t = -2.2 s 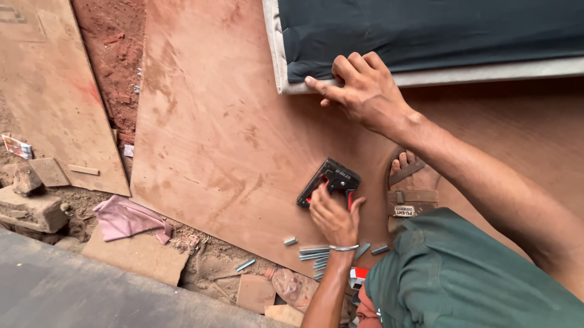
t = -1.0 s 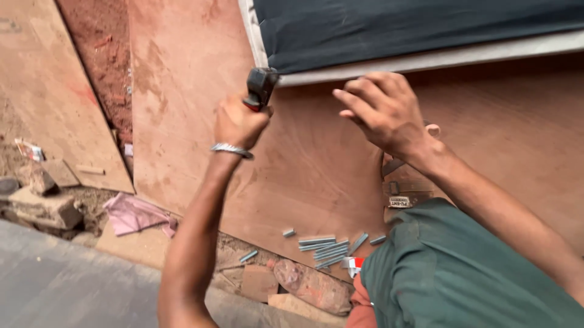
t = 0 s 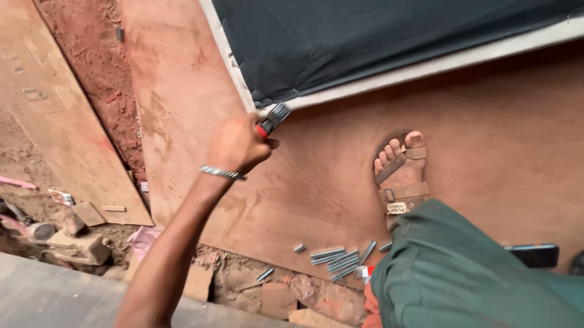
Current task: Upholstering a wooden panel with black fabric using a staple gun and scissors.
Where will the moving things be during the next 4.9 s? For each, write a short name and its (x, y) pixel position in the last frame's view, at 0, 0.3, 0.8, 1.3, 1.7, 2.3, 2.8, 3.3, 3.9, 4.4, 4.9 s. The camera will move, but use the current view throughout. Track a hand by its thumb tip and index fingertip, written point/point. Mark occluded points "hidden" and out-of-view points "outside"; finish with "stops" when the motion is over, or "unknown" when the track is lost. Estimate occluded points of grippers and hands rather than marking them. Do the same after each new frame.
black staple gun with red handle: (271, 122) (286, 111) (326, 106) (397, 64) (453, 42) (344, 159) (341, 161) (341, 161) (341, 160) (338, 161) (334, 166)
black fabric sheet: (370, 38) (370, 38) (370, 38) (370, 38) (370, 38) (370, 38) (370, 38) (370, 38) (370, 38) outside outside
left hand: (271, 139)/(259, 126) (291, 137)/(273, 121) (319, 127)/(308, 107) (381, 99)/(376, 75) (437, 79)/(433, 48) (349, 171)/(334, 161) (336, 177)/(332, 168) (337, 178)/(331, 168) (335, 179)/(330, 168) (334, 180)/(330, 164) (334, 183)/(324, 173)

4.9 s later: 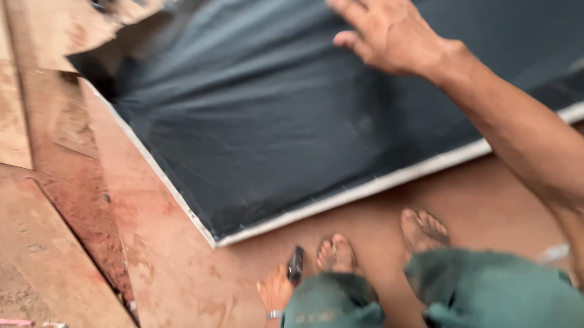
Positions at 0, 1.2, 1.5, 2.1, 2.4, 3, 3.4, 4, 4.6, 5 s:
black staple gun with red handle: (295, 265) outside outside hidden hidden hidden hidden outside outside outside
black fabric sheet: (328, 105) (328, 105) (328, 105) (328, 105) (328, 105) (328, 105) (328, 105) (328, 105) outside outside
left hand: (297, 281)/(287, 273) outside outside unknown

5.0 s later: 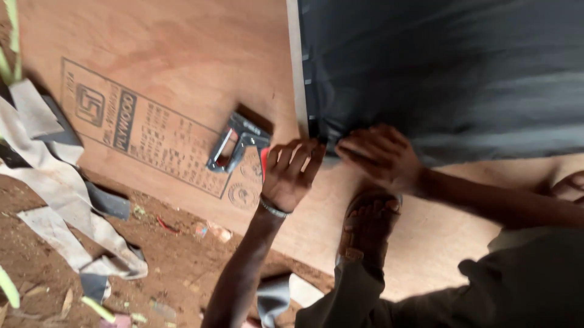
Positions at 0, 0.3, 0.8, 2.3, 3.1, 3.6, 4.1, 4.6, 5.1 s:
black staple gun with red handle: (239, 143) (239, 143) (239, 143) (239, 143) (293, 177) (302, 175) (336, 169) (316, 199) (332, 202)
black fabric sheet: (438, 80) (438, 81) (437, 88) (433, 97) (433, 100) (427, 105) (415, 108) (386, 100) (380, 100)
left hand: (321, 159)/(321, 141) (317, 144)/(311, 141) (319, 165)/(316, 154) (289, 165)/(266, 151) (290, 192)/(283, 190) (300, 194)/(288, 193) (325, 195)/(307, 184) (314, 217)/(295, 213) (330, 217)/(316, 211)
right hand: (344, 168)/(340, 146) (356, 141)/(352, 137) (356, 170)/(354, 152) (354, 167)/(333, 150) (357, 169)/(333, 151) (368, 169)/(349, 152) (383, 165)/(377, 150) (395, 138)/(392, 132) (397, 144)/(392, 139)

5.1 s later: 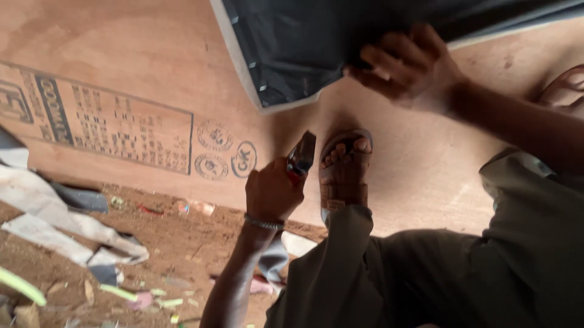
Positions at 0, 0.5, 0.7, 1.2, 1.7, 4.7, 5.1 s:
black staple gun with red handle: (301, 157) (312, 150) (313, 148) (321, 131) (336, 85) (298, 139) (299, 142)
black fabric sheet: (351, 29) (351, 14) (349, 10) (364, 14) outside outside outside
left hand: (304, 173)/(288, 170) (317, 167)/(299, 163) (321, 166)/(301, 163) (333, 148)/(311, 141) (340, 121)/(316, 108) (310, 153)/(298, 155) (310, 154)/(300, 156)
right hand: (362, 77)/(355, 73) (352, 73)/(357, 56) (363, 66)/(356, 59) (369, 75)/(355, 68) (377, 77)/(362, 64) outside outside

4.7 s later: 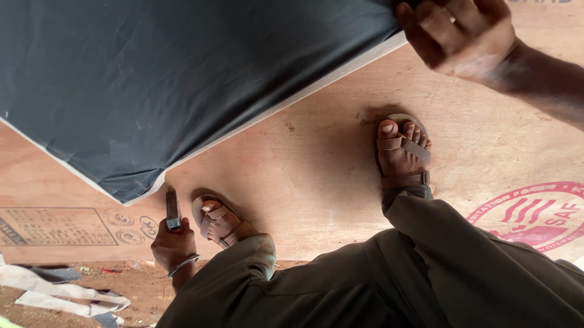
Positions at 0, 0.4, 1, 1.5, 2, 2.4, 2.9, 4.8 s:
black staple gun with red handle: (172, 211) (172, 214) (177, 217) (324, 95) (256, 171) (213, 203) (183, 188) (308, 89)
black fabric sheet: (173, 77) (172, 67) (177, 51) (181, 35) (172, 71) (175, 95) (150, 139) (148, 38)
left hand: (187, 219)/(178, 222) (185, 220)/(179, 224) (187, 220)/(174, 234) (310, 134)/(291, 100) (264, 193)/(243, 188) (225, 220)/(209, 219) (193, 204)/(177, 202) (305, 118)/(283, 106)
right hand: (409, 10)/(415, 2) (435, 8)/(417, 2) unknown

